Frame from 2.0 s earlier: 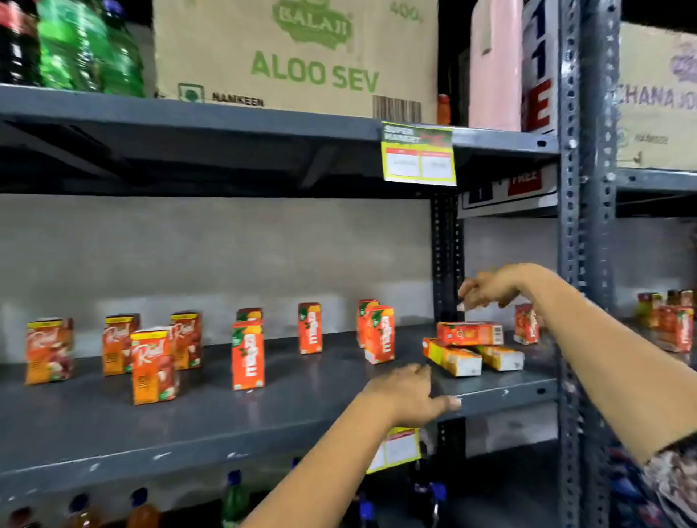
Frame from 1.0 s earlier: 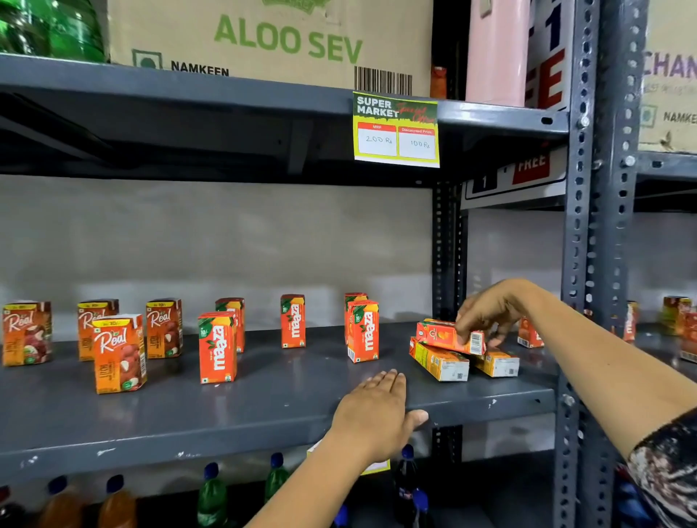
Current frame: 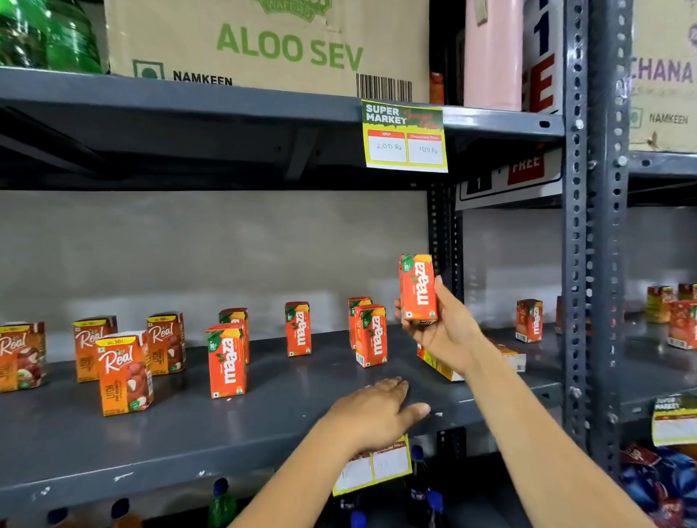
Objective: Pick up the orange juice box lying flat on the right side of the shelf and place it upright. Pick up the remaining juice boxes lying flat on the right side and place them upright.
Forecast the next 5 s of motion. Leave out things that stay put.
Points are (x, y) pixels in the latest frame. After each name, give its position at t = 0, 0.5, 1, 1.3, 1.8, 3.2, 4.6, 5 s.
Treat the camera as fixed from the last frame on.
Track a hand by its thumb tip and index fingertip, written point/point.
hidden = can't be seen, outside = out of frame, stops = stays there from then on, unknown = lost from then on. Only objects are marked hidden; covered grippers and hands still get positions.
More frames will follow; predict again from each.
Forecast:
orange Maaza juice box: (418, 288) (347, 313) (313, 322) (296, 340) (301, 347) stops
Real litchi juice box: (510, 358) (510, 358) (510, 358) (510, 358) (510, 358) (487, 349) (305, 287) (237, 301)
left hand: (424, 404)/(404, 373) (342, 425)/(328, 380) (312, 428)/(310, 384) (283, 436)/(269, 384) (282, 439)/(267, 386) (416, 400)/(387, 372) (347, 427)/(328, 380) (278, 438)/(275, 391)
right hand: (434, 277)/(403, 292) (367, 305)/(345, 307) (322, 313)/(317, 312) (305, 333)/(303, 328) (313, 343)/(311, 335) (480, 360)/(497, 358) (333, 266)/(270, 285) (239, 284)/(231, 296)

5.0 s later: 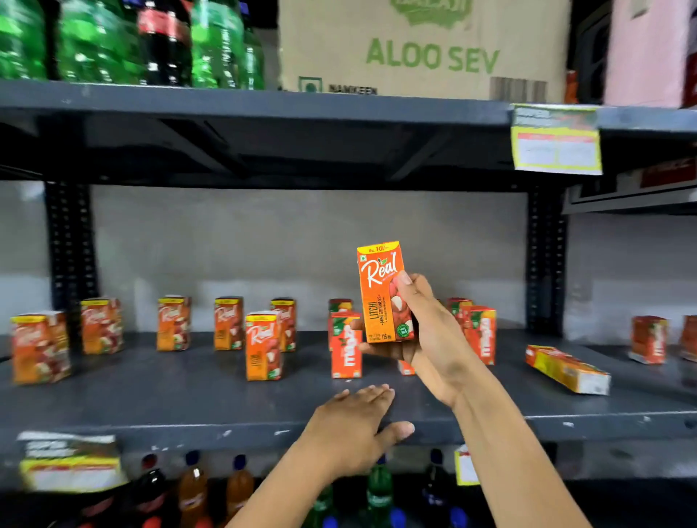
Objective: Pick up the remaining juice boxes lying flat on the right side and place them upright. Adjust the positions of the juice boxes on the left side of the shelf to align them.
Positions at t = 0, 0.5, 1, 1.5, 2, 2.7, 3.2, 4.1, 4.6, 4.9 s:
Real litchi juice box: (386, 292) (195, 312) (205, 347) stops
Real apple juice box: (567, 369) (567, 369) (567, 369) (567, 369) (567, 369) (549, 363) (547, 295) (475, 301) (230, 293) (108, 307)
left hand: (409, 421)/(394, 379) (227, 423)/(226, 385) (187, 428)/(177, 383) (186, 425)/(176, 383) (368, 404)/(351, 366) (462, 412)/(425, 372) (448, 422)/(423, 377) (442, 419)/(417, 377) (259, 433)/(257, 393) (141, 424)/(143, 396)
right hand: (396, 276)/(378, 287) (202, 314)/(206, 307) (209, 344)/(221, 333) (202, 355)/(217, 334) (390, 342)/(372, 344) (533, 376)/(554, 374) (569, 279)/(527, 289) (487, 283)/(439, 292) (236, 275)/(239, 272) (106, 296)/(127, 286)

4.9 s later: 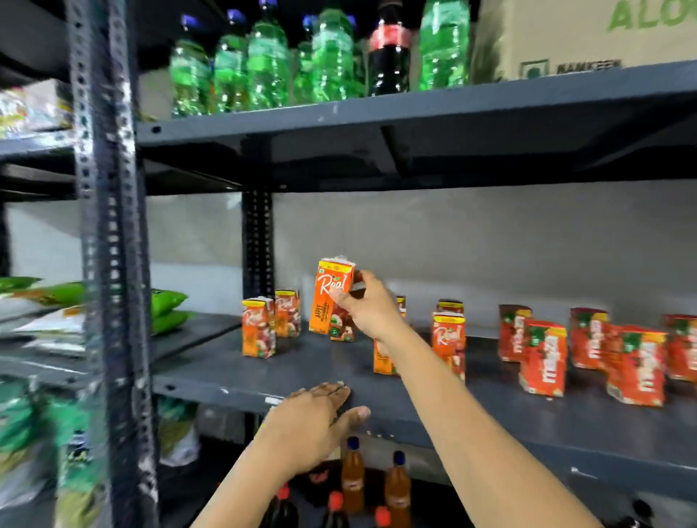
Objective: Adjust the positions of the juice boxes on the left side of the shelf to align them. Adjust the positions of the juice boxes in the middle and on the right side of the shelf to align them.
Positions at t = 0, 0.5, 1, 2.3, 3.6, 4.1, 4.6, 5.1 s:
Real litchi juice box: (384, 355) (384, 355) (384, 355) (384, 355) (384, 355) (385, 337) stops
Real apple juice box: (332, 298) (324, 333) stops
left hand: (366, 409)/(351, 381) (337, 398)/(317, 375) (337, 397)/(316, 376) (256, 360)/(236, 357) (385, 370)/(351, 348) (399, 365)/(367, 352) (402, 369)/(357, 355) (577, 403)/(504, 372)
right hand: (330, 289)/(339, 281) (326, 327)/(340, 313) (328, 357)/(346, 329) (296, 366)/(344, 347) (417, 359)/(471, 335) (421, 368)/(461, 346) (417, 374)/(459, 353) (606, 387)/(680, 363)

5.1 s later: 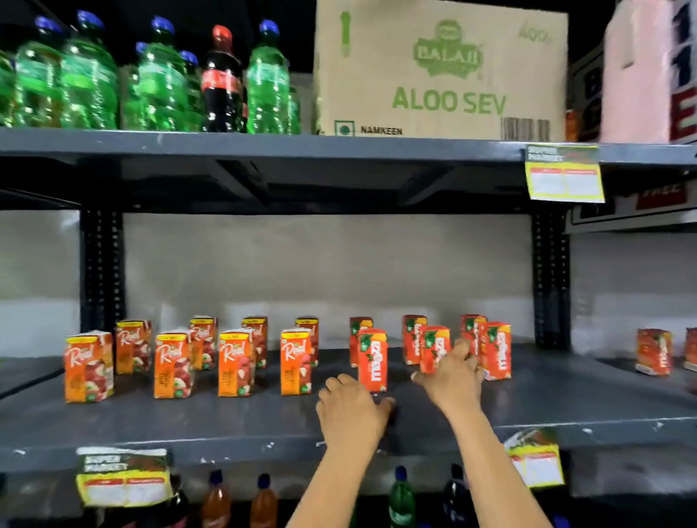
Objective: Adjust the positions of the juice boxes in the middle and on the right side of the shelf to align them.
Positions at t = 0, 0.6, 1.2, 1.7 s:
orange Maaza juice box: (435, 348) (435, 351) (439, 356) (449, 359)
left hand: (391, 395)/(342, 377) (388, 382)/(350, 371) (392, 388)/(345, 375) (563, 454)/(481, 388)
right hand: (413, 378)/(458, 351) (421, 379)/(451, 353) (421, 389)/(452, 363) (485, 380)/(519, 350)

